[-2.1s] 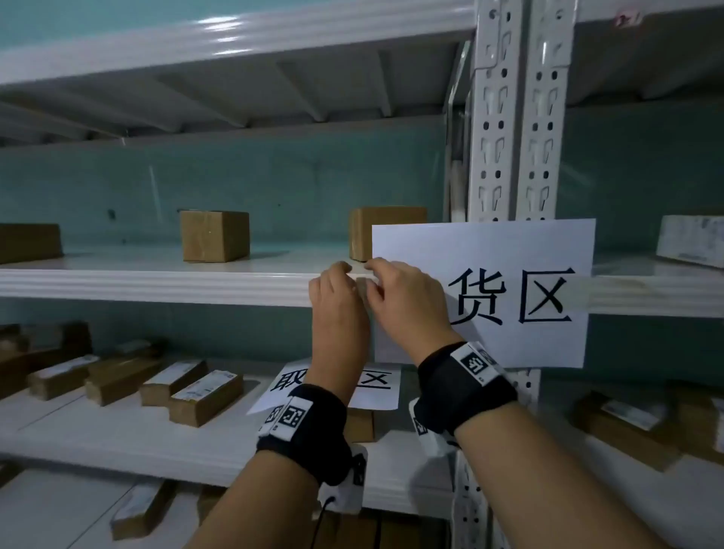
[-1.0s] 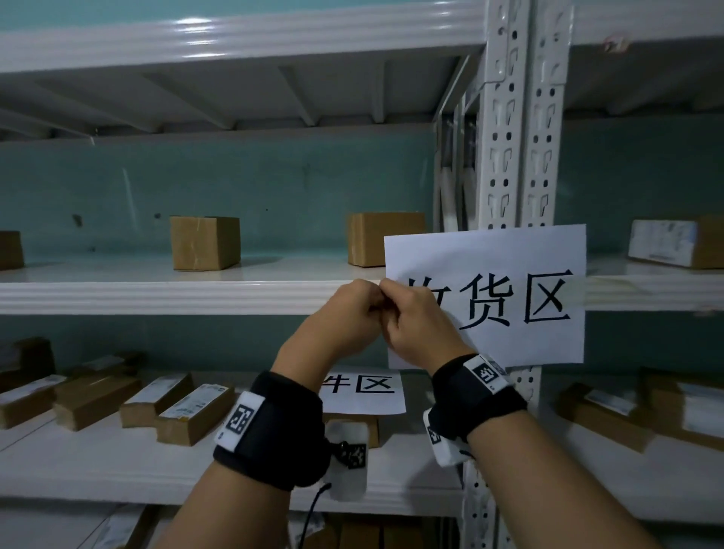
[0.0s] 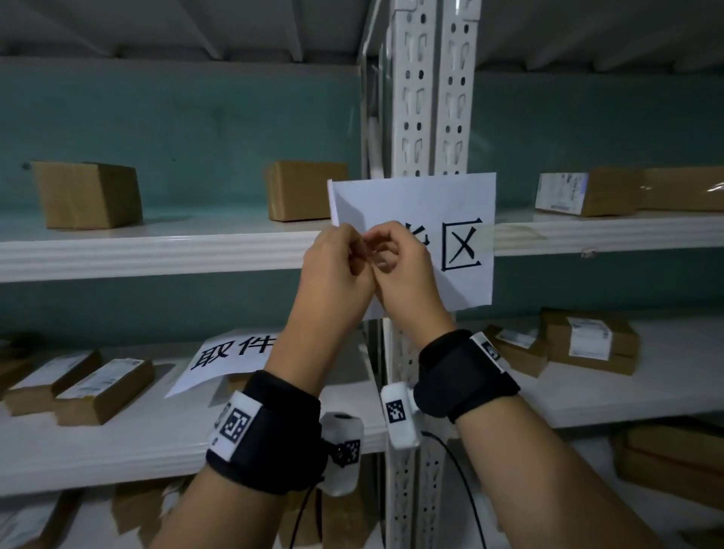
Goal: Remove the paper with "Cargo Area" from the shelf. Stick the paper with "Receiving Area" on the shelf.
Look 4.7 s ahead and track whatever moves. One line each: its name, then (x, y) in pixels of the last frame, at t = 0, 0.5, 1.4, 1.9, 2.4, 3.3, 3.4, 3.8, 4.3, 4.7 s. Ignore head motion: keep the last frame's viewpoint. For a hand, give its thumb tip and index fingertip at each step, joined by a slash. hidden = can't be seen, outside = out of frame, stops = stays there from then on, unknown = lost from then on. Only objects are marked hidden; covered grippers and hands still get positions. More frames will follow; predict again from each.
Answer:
white paper sign printed 收货区: (416, 232) (437, 229) (455, 247) (452, 248) (454, 248) (548, 342) (550, 355) (575, 410) (587, 341) (588, 326)
left hand: (353, 265)/(362, 260) (496, 244)/(508, 227) (522, 243)/(519, 247) (522, 245)/(519, 249) (528, 252)/(528, 254) (536, 311)/(541, 315) (515, 323)/(521, 336) (502, 361)/(506, 357) (521, 304)/(518, 306) (518, 297)/(518, 291)
right hand: (361, 254)/(364, 241) (487, 252)/(501, 229) (544, 231)/(538, 232) (535, 239)/(533, 242) (526, 271)/(523, 256) (585, 304)/(586, 310) (603, 319)/(605, 323) (639, 338)/(634, 338) (694, 312)/(690, 312) (694, 310)/(695, 309)

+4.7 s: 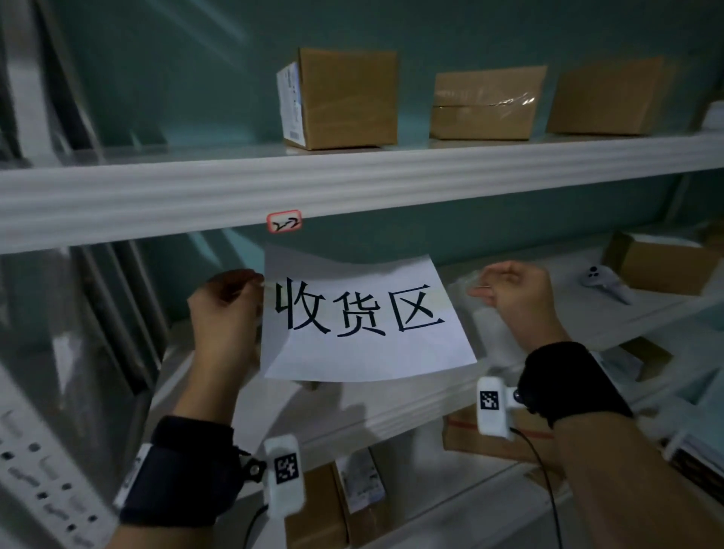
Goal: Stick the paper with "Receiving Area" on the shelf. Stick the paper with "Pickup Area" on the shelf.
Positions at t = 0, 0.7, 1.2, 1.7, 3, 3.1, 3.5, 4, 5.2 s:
white paper sign printed 收货区: (358, 317) (363, 318) (365, 311) (359, 308) hidden hidden hidden hidden (385, 312)
left hand: (254, 286)/(259, 275) (283, 311)/(272, 294) (299, 309)/(285, 287) (260, 332)/(260, 310) outside outside outside outside outside
right hand: (487, 276)/(484, 278) (460, 293)/(462, 293) (457, 289)/(473, 284) (404, 305)/(404, 301) outside outside outside outside outside

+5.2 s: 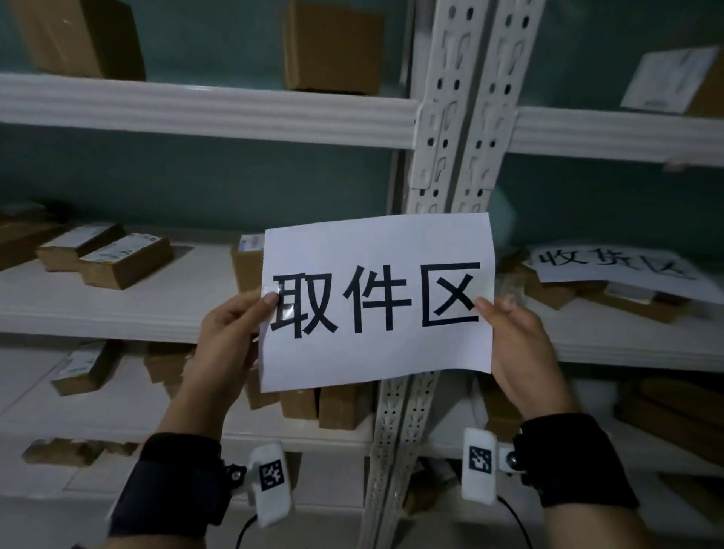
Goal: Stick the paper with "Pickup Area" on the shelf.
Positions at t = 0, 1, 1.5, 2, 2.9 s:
white paper sign printed 取件区: (378, 300) (468, 164) (472, 118) (459, 117) (460, 119)
left hand: (270, 293)/(284, 299) (315, 159)/(316, 149) (326, 98)/(313, 103) (325, 97)/(303, 108) (347, 162)/(359, 144)
right hand: (476, 298)/(464, 296) (628, 182)/(614, 171) (623, 139)/(628, 132) (614, 125)/(610, 142) (560, 143)/(573, 123)

